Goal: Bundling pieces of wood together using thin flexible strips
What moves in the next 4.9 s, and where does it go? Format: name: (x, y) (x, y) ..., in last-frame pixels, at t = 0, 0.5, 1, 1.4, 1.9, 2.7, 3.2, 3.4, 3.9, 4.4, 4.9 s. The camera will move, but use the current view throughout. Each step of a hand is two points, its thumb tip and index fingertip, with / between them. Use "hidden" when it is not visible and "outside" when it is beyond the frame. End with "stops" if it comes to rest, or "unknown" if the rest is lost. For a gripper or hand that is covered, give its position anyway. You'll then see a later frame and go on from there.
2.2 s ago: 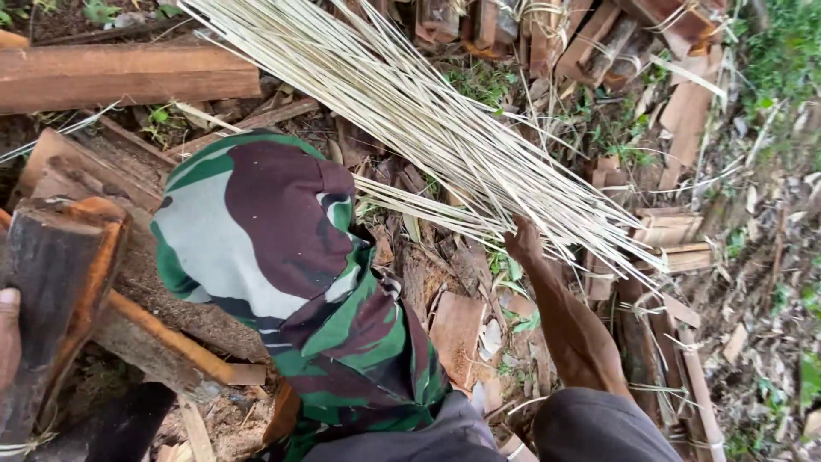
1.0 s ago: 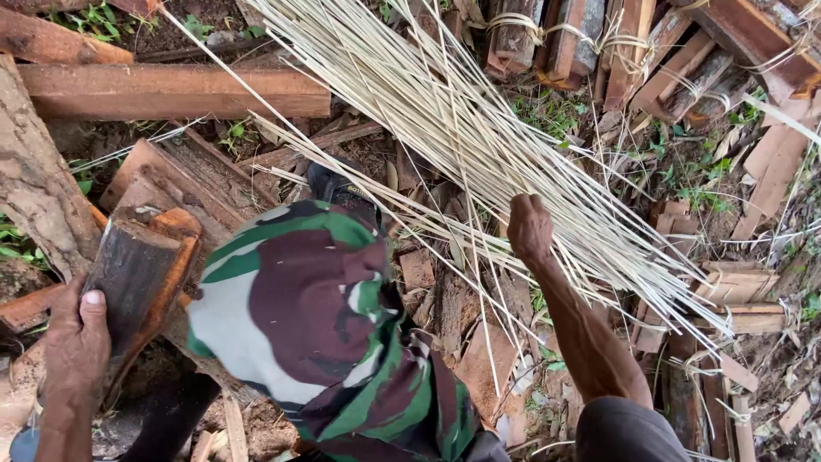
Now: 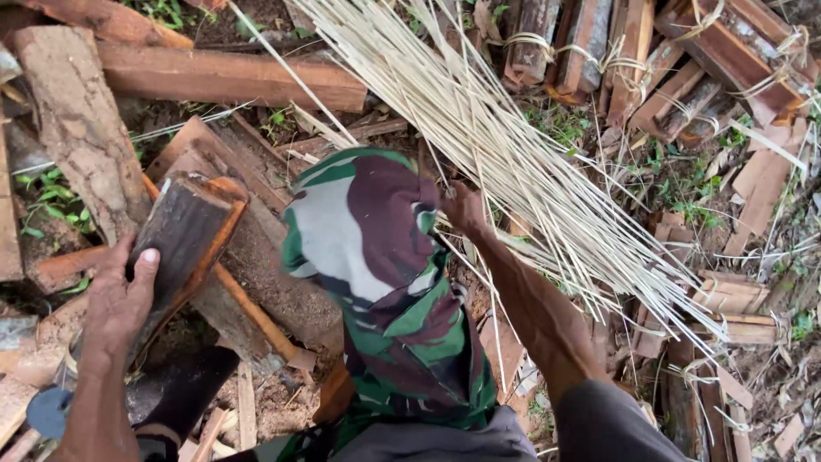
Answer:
bundle of dark split wood: (164, 269) (136, 307) (139, 334) (139, 334) (139, 334) (139, 334) (139, 334) (135, 323) (166, 308) (173, 306) (174, 309)
thin pale binding strip: (443, 180) (541, 137) outside (267, 200) (296, 247) (275, 270) (201, 231) (196, 227) (232, 217) (262, 225) (235, 230)
left hand: (150, 258)/(131, 235) (110, 239)/(84, 226) outside (120, 171)/(116, 161) (174, 183)/(173, 175) (206, 189)/(206, 186) (169, 221)/(187, 216) (167, 233)/(159, 208) (208, 234)/(179, 203) (212, 230)/(183, 196) (191, 215)/(173, 192)
right hand: (438, 200)/(450, 174) (537, 138)/(522, 111) (489, 71)/(431, 25) (391, 212)/(387, 208) (380, 273)/(392, 278) (340, 293)/(306, 296) (162, 193)/(167, 203) (176, 189)/(182, 194) (274, 149)/(280, 154) (303, 190)/(308, 199) (302, 228)/(292, 232)

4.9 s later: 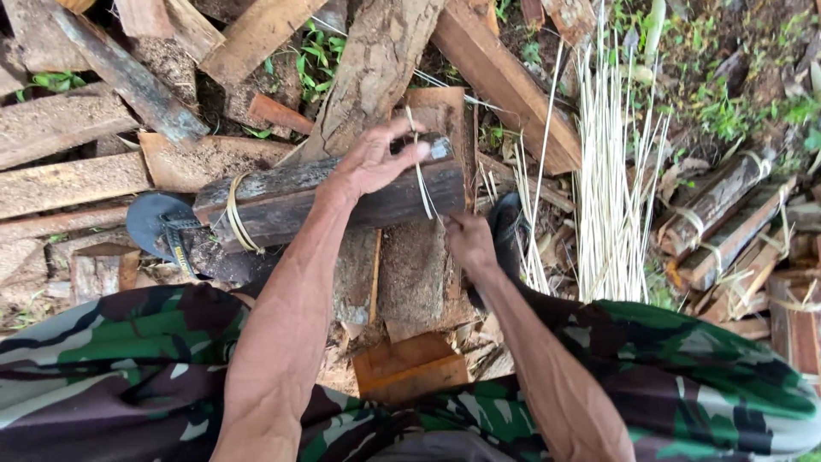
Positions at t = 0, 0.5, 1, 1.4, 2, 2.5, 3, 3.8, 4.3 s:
thin pale binding strip: (422, 186) (426, 183) (418, 184) (414, 187) (409, 194) (414, 197) (415, 189) (399, 157) (401, 181)
left hand: (436, 160)/(426, 129) (416, 124)/(419, 141) (409, 99)/(420, 135) (398, 84)/(407, 98) (393, 85)/(398, 94) (396, 83)/(391, 89) (395, 81)/(401, 89) (393, 133)/(399, 152) (396, 140)/(390, 133)
right hand: (452, 223)/(441, 219) (464, 252)/(444, 229) (429, 246)/(420, 244) (431, 236)/(425, 251) (458, 243)/(446, 236) (454, 244)/(441, 243) (432, 244)/(425, 233) (404, 165)/(399, 164) (376, 119)/(377, 136)

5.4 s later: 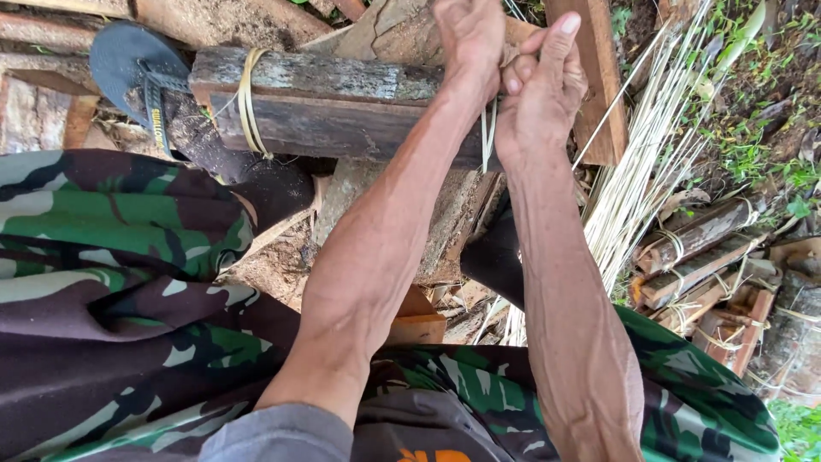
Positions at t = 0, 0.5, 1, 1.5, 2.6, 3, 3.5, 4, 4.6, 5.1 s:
bundle of dark split wood: (366, 109) (366, 109) (366, 109) (366, 109) (369, 137) (367, 123) (366, 129) (366, 120) (364, 121) (354, 119)
thin pale binding strip: (489, 128) (488, 136) (488, 141) (486, 141) (500, 123) (504, 116) (492, 162) (492, 158) (492, 158) (484, 167)
left hand: outside/(493, 8) (483, 6)/(491, 19) (479, 22)/outside (500, 10)/(492, 20) (487, 135)/(489, 100) (507, 129)/(510, 122) (502, 132)/(491, 139) (494, 125)/(503, 131) (497, 156)/(512, 121) (502, 153)/(500, 135)
right hand: (567, 29)/(534, 49) (555, 55)/(527, 80) (602, 60)/(564, 76) (565, 67)/(538, 83) (432, 172)/(448, 162) (471, 179)/(461, 172) (445, 281)/(429, 260) (557, 90)/(533, 74) (550, 115)/(556, 94) (507, 164)/(512, 173)

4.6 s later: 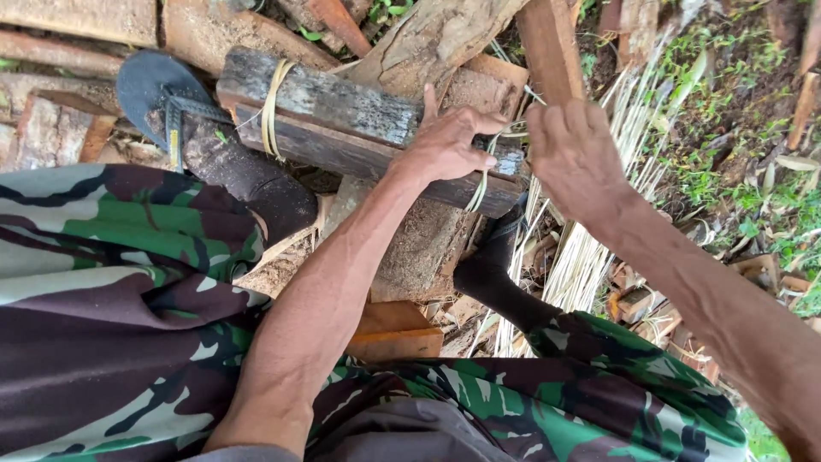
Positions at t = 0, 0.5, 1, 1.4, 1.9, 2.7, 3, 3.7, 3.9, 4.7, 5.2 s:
bundle of dark split wood: (369, 131) (354, 130) (356, 125) (359, 123) (353, 124) (356, 126) (354, 126) (362, 133) (368, 132) (372, 143) (362, 140)
left hand: (492, 165)/(506, 134) (497, 163)/(494, 147) (499, 159)/(495, 133) (491, 145)/(495, 136) (485, 139)/(490, 158) (483, 146)/(499, 143) (492, 135)/(497, 156) (483, 151)/(505, 69) (508, 136)/(496, 119) (519, 140)/(482, 149) (496, 134)/(496, 147)
right hand: (540, 129)/(546, 111) (503, 171)/(507, 180) (522, 124)/(522, 120) (535, 123)/(538, 122) (518, 175)/(513, 178) (534, 137)/(542, 140) (520, 173)/(511, 180) (514, 125)/(514, 127) (511, 125)/(515, 113) (514, 140)/(516, 151) (542, 173)/(519, 160)

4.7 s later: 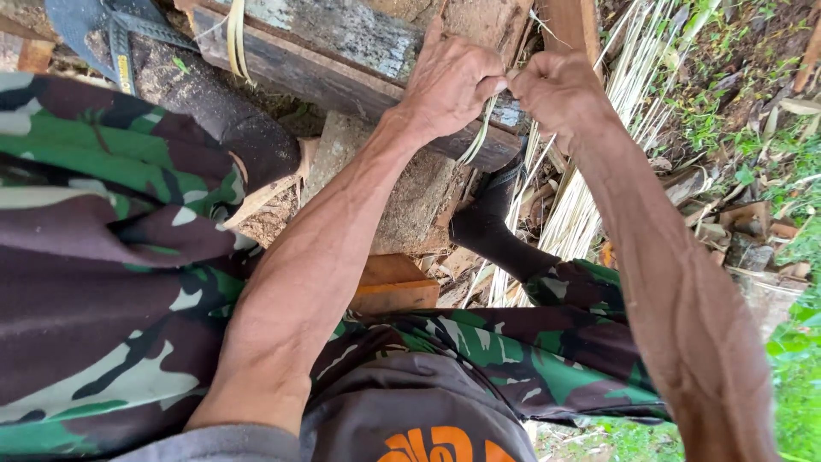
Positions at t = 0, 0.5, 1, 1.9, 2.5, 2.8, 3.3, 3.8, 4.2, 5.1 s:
thin pale binding strip: (488, 118) (488, 113) (485, 122) (487, 117) (486, 120) (486, 117) (494, 113) (493, 107) (492, 102) (489, 97)
left hand: (521, 82)/(480, 97) (496, 79)/(496, 93) (503, 87)/(488, 99) (506, 85)/(496, 90) (497, 80)/(506, 76) (502, 78)/(506, 75) (472, 107)/(512, 65) (489, 103)/(508, 55) (472, 84)/(519, 28) (469, 88)/(499, 50)
right hand: (515, 83)/(518, 93) (547, 114)/(522, 101) (504, 125)/(501, 122) (539, 103)/(540, 111) (502, 109)/(525, 112) (510, 108)/(520, 113) (510, 102)/(529, 118) (519, 92)/(526, 103) (524, 85)/(531, 90) (542, 82)/(510, 89)

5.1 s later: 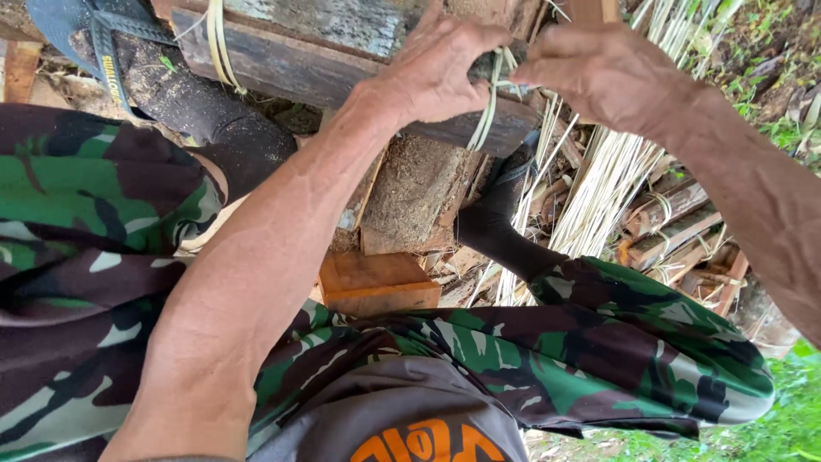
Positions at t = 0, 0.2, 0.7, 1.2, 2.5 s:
bundle of dark split wood: (349, 54) (342, 56) (335, 62) (342, 60) (383, 34)
left hand: (473, 82)/(506, 42) (490, 89)/(504, 60) (460, 98)/(504, 60) (503, 95)/(489, 89) (453, 122)/(468, 115)
right hand: (552, 76)/(517, 84) (546, 72)/(529, 82) (533, 86)/(541, 88) (514, 90)/(515, 91) (537, 20)/(529, 40)

